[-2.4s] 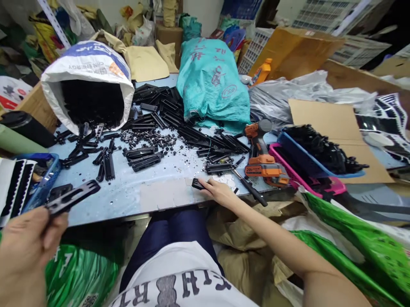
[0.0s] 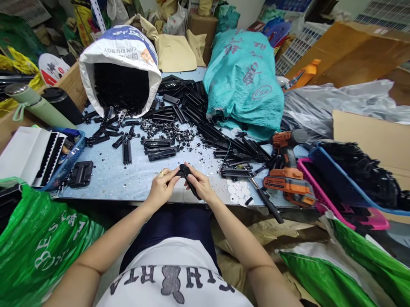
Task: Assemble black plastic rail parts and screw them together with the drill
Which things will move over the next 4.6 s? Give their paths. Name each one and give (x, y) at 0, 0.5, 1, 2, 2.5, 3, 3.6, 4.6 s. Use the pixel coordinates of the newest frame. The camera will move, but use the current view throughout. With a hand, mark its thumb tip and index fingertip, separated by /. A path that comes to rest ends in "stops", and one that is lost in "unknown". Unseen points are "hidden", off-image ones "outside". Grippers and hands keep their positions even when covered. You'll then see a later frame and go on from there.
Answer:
wide black plastic rail: (191, 182) (186, 172) (185, 174) (188, 180) (192, 192) (194, 197) (202, 184) (202, 184)
slotted black plastic arm: (177, 173) (179, 170) (180, 171) (181, 179) (176, 186) (174, 194) (176, 196) hidden
left hand: (177, 177)/(181, 168) (180, 174)/(183, 163) (177, 170)/(183, 162) (178, 182)/(183, 186) (168, 183)/(161, 194) (167, 191)/(161, 199) (171, 197)/(168, 202) (178, 201)/(182, 186)
right hand: (188, 177)/(183, 163) (184, 180)/(184, 162) (183, 180)/(187, 162) (192, 179)/(188, 163) (192, 199)/(189, 182) (191, 205)/(186, 188) (174, 200)/(175, 193) (236, 181)/(236, 180)

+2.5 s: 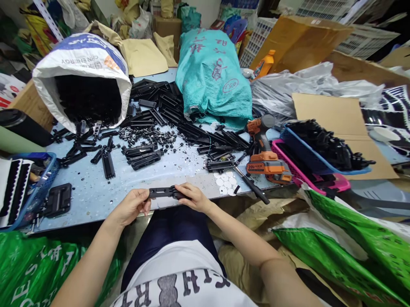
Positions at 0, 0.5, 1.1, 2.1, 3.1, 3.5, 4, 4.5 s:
wide black plastic rail: (180, 194) (184, 199) (190, 183) stops
slotted black plastic arm: (161, 193) (160, 201) (163, 202) hidden hidden hidden hidden hidden
short black plastic arm: hidden hidden hidden hidden (145, 194) (149, 195) (151, 192) (190, 171)
left hand: (151, 192)/(147, 205) (151, 200)/(148, 210) (158, 205)/(156, 210) (166, 207)/(169, 191) (140, 187)/(145, 191) (152, 195)/(148, 200) (150, 190)/(150, 195) (78, 160)/(79, 154)
right hand: (180, 202)/(174, 185) (180, 208)/(172, 192) (161, 207)/(163, 199) (217, 175)/(218, 173) (151, 203)/(150, 195) (156, 203)/(161, 204) (156, 205)/(158, 203) (189, 176)/(192, 174)

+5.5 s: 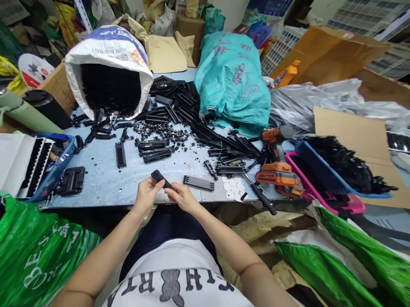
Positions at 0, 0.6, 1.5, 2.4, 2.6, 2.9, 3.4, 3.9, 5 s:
wide black plastic rail: (199, 183) (199, 183) (199, 183) (180, 174) (178, 174) (181, 182) (175, 184) (174, 184) (164, 188)
short black plastic arm: (211, 170) (211, 170) (274, 152) hidden hidden hidden hidden hidden hidden
short black plastic arm: (161, 180) (157, 180) (158, 178) (174, 172) (173, 172) hidden hidden hidden hidden
long narrow black plastic arm: hidden hidden hidden hidden hidden hidden (237, 137) (210, 149) (188, 191)
left hand: (165, 182)/(164, 181) (165, 180)/(159, 178) (160, 180)/(159, 173) (174, 175)/(176, 164) (173, 174)/(175, 164) (175, 186)/(181, 175) (170, 185)/(174, 180) (173, 189)/(175, 181) (185, 197)/(180, 184)
right hand: (172, 185)/(171, 184) (251, 162)/(247, 155) (265, 152)/(274, 145) (180, 181)/(178, 166) (178, 181)/(178, 164) (205, 138)/(206, 130) (239, 139)/(242, 137) (212, 159)/(214, 156) (190, 194)/(192, 189)

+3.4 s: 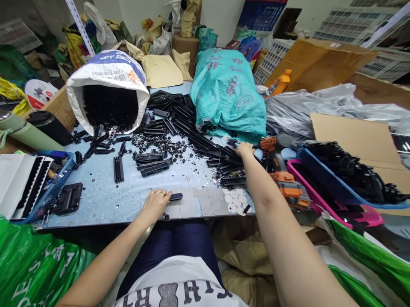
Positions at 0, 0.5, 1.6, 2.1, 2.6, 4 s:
wide black plastic rail: (173, 197) (172, 198) (161, 203) (170, 199) (170, 199) (176, 201)
long narrow black plastic arm: (234, 146) (206, 161) (184, 206) (194, 204) (194, 204) (188, 209)
left hand: (167, 200)/(172, 193) (170, 203)/(172, 195) (183, 212)/(178, 197) (177, 165)/(181, 165) (148, 196)/(154, 192) (176, 206)/(169, 202)
right hand: (237, 148)/(239, 146) (209, 171)/(211, 167) (187, 209)/(190, 202) (198, 165)/(192, 160) (187, 186)/(186, 185) (191, 213)/(201, 203)

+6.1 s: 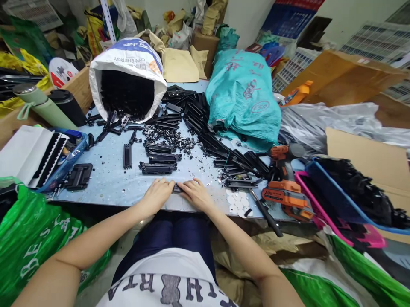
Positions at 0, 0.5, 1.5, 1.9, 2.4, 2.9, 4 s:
wide black plastic rail: (179, 188) (187, 190) (189, 193) (188, 190) (184, 197) (185, 199) (168, 193)
short black plastic arm: (173, 188) (173, 185) (178, 186) (181, 186) (173, 191) hidden hidden
long narrow black plastic arm: hidden hidden hidden hidden hidden (216, 142) (196, 203)
left hand: (167, 191)/(174, 187) (175, 186)/(176, 177) (177, 191)/(180, 182) (180, 189)/(183, 179) (175, 194)/(177, 179) (184, 200)/(193, 198) (189, 210)/(185, 193)
right hand: (184, 194)/(182, 182) (184, 185)/(182, 172) (187, 183)/(183, 175) (188, 190)/(185, 176) (187, 181)/(183, 171) (213, 148)/(215, 147) (194, 208)/(197, 204)

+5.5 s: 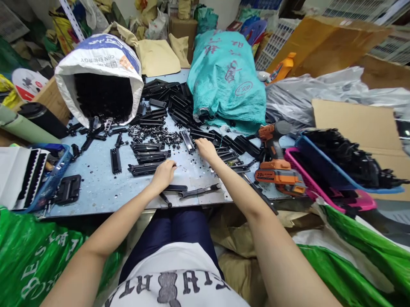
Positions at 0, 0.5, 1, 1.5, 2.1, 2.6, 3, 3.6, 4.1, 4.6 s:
wide black plastic rail: (174, 188) (174, 188) (171, 188) (172, 189) (160, 188) (160, 189) (175, 190) (144, 170) (145, 175) (144, 175)
long narrow black plastic arm: (199, 191) (199, 191) (199, 191) (199, 191) (199, 191) (199, 191) (182, 197) hidden hidden hidden
wide black plastic rail: (187, 141) (187, 141) (187, 141) (187, 141) (187, 141) (187, 141) (187, 141) (187, 141) (184, 137) (176, 165)
left hand: (173, 167)/(175, 165) (150, 185)/(153, 186) (153, 185)/(157, 185) (155, 188)/(162, 183) (166, 197)/(163, 202) (162, 198)/(162, 200) (176, 197)/(172, 192) (174, 222)/(179, 215) (151, 178)/(151, 168) (115, 140)/(111, 138)
right hand: (199, 148)/(196, 146) (194, 163)/(191, 162) (188, 184)/(187, 186) (186, 187)/(185, 189) (158, 195)/(153, 184) (158, 196)/(154, 185) (185, 201)/(194, 189) unknown

